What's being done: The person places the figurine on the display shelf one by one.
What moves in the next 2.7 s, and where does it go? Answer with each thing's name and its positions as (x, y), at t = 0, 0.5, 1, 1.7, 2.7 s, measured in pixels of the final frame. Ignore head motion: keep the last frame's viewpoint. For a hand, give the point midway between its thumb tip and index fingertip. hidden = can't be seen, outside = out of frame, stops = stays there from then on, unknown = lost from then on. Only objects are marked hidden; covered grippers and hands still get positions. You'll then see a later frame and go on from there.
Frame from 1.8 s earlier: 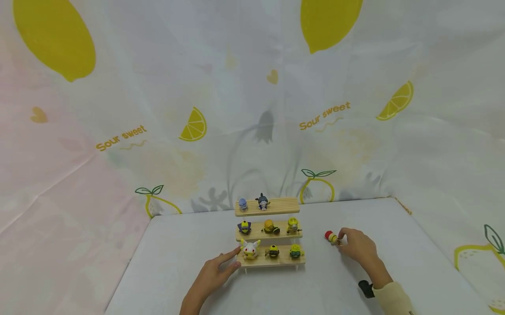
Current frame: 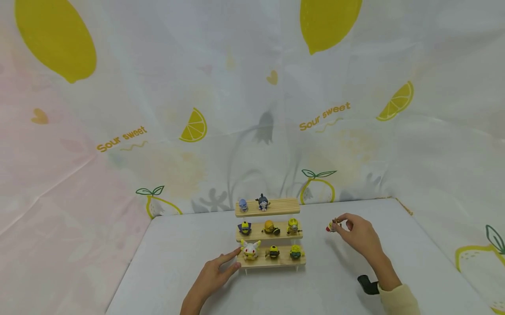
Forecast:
small red, yellow and white figurine: (332, 227) (328, 216) (315, 203) (298, 196) (287, 200)
right hand: (330, 226) (326, 213) (313, 201) (294, 194) (282, 197)

